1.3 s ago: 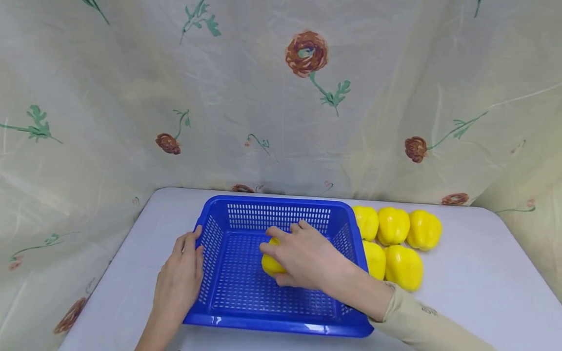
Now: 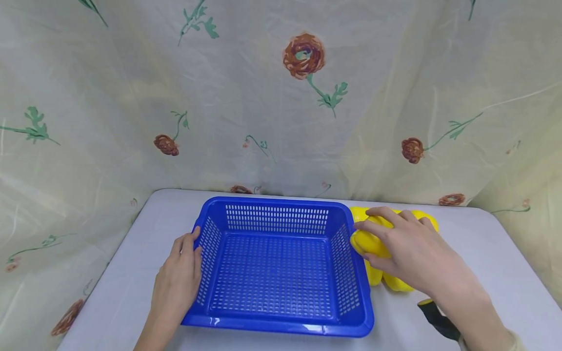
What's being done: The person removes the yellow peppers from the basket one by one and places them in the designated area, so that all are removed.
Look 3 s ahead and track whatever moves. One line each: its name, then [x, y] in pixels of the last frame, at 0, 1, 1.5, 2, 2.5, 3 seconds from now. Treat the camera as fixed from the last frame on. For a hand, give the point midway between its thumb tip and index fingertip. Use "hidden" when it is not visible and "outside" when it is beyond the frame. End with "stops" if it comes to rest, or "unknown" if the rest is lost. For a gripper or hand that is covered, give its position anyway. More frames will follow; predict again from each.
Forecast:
yellow bell pepper: [372, 239] [437, 254] [437, 265] [435, 269] [432, 265] [431, 265]
right hand: [360, 239] [427, 244] [424, 248] [420, 249] [420, 244] [417, 246]

